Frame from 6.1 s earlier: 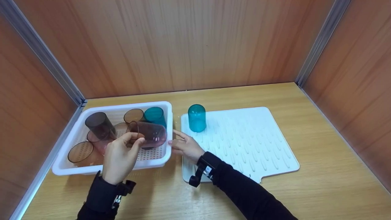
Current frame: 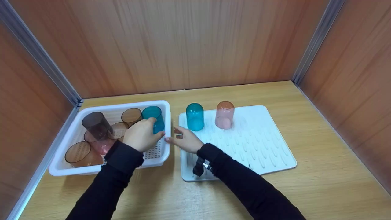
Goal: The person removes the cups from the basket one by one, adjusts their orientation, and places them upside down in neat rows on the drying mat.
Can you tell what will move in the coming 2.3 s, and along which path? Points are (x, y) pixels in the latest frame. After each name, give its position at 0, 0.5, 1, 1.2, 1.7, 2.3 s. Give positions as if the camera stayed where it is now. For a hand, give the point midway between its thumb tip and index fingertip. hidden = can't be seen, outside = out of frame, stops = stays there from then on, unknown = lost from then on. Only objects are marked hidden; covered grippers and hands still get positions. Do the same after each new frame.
dark gray plastic cup: hidden (147, 136) (148, 137) (148, 137) (150, 136) (157, 118)
left hand: (157, 126) (145, 139) (146, 139) (146, 138) (146, 130) (151, 120)

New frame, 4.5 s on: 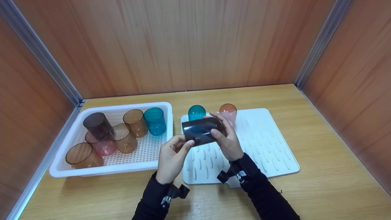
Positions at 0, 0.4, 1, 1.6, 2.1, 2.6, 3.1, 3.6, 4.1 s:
dark gray plastic cup: (202, 131) (206, 131) (233, 122) (263, 111) (261, 110) (257, 115) (257, 115) (257, 115) (262, 112)
left hand: (190, 140) (195, 142) (202, 143) (214, 157) (209, 179) (209, 180) unknown
right hand: (208, 121) (211, 121) (236, 114) (266, 103) (260, 103) (253, 107) (253, 107) (254, 104) (237, 106)

